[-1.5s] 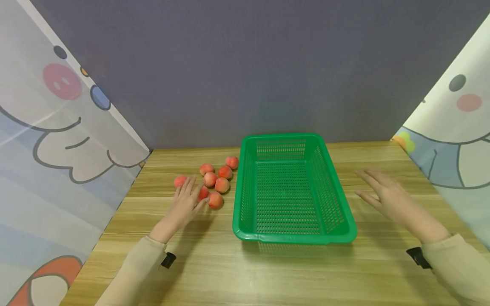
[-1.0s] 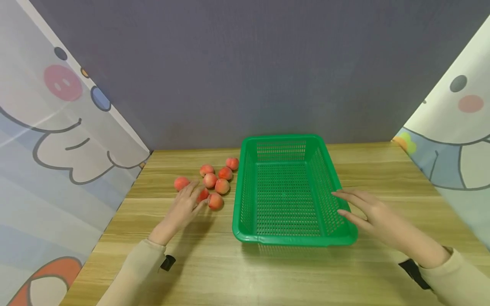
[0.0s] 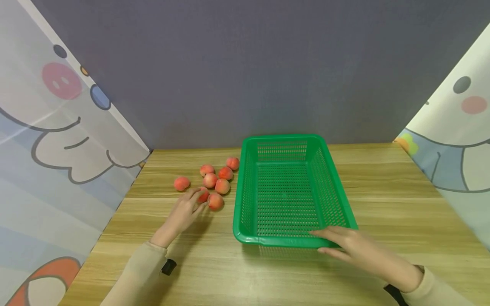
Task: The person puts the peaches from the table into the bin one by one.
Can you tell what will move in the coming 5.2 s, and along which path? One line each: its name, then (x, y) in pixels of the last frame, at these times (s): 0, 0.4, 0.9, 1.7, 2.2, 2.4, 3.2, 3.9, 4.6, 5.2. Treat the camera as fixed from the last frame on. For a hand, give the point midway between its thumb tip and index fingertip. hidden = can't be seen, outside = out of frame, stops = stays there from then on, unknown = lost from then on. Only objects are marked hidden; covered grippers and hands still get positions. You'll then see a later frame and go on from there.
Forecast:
red-pink peach: (203, 196) (203, 196) (201, 194) (201, 193) (200, 179) (205, 175) (242, 154) (275, 151) (294, 155) (303, 155)
left hand: (203, 200) (200, 197) (199, 195) (209, 192) (198, 181) (205, 176) (243, 156) (279, 153) (300, 156) (309, 157)

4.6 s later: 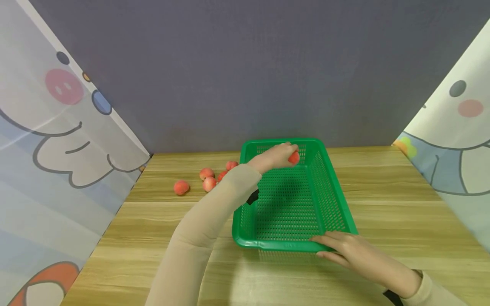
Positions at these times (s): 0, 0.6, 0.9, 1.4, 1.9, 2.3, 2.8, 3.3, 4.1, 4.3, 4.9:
red-pink peach: (293, 157) (302, 157) (303, 159) (303, 163) (302, 166) (301, 166) (301, 167) (296, 168) stops
left hand: (299, 159) (308, 160) (310, 162) (309, 166) (309, 167) (308, 168) (308, 167) (306, 166) (301, 159) (299, 161) (301, 173)

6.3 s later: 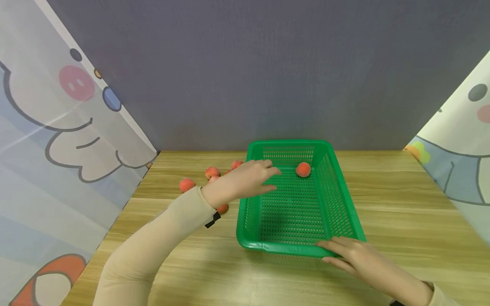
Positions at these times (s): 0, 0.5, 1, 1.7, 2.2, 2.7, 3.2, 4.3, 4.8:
red-pink peach: (222, 208) (222, 208) (222, 208) (222, 208) (222, 208) (222, 208) (222, 204) (223, 203) (223, 195)
left hand: (279, 184) (255, 179) (233, 188) (223, 198) (227, 200) (227, 202) (231, 198) (227, 197) unknown

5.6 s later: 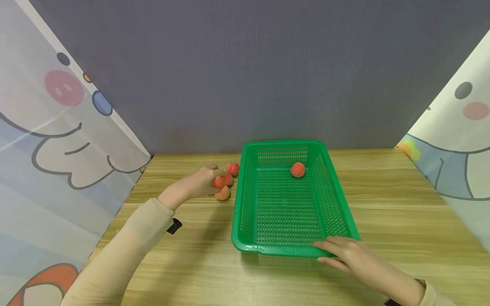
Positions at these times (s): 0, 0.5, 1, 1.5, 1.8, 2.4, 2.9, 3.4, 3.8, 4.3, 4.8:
red-pink peach: (219, 182) (232, 175) (250, 169) (269, 168) (281, 169) (300, 171) (306, 175) (308, 178) (308, 181) stops
left hand: (222, 189) (234, 180) (253, 173) (273, 173) (285, 173) (305, 176) (312, 181) (314, 184) (314, 186) (312, 189) (312, 190)

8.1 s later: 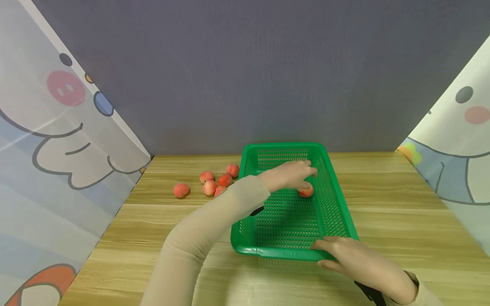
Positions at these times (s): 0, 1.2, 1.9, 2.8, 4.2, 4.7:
left hand: (316, 186) (271, 181) (226, 171) (194, 173) (183, 185) (181, 188)

